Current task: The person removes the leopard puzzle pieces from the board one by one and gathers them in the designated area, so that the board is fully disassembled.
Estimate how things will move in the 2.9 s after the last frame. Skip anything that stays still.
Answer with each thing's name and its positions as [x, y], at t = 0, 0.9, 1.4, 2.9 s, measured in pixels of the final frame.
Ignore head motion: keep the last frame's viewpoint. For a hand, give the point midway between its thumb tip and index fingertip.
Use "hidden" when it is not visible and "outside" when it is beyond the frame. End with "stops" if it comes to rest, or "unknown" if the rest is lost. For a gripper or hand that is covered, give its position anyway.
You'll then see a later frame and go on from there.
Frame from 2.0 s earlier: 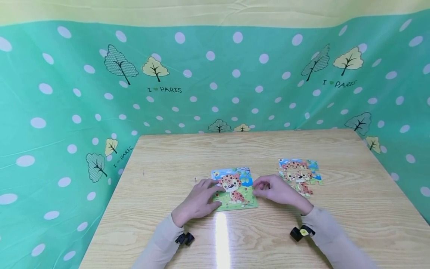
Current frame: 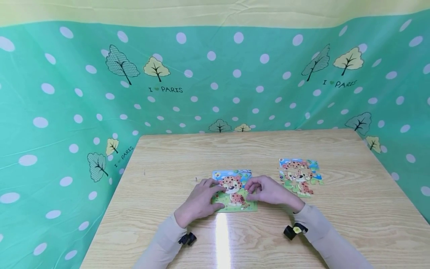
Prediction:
green leopard puzzle corner piece: [250, 201] [255, 195] [271, 191] [324, 191]
right hand: [244, 198] [252, 187] [267, 182] [320, 180]

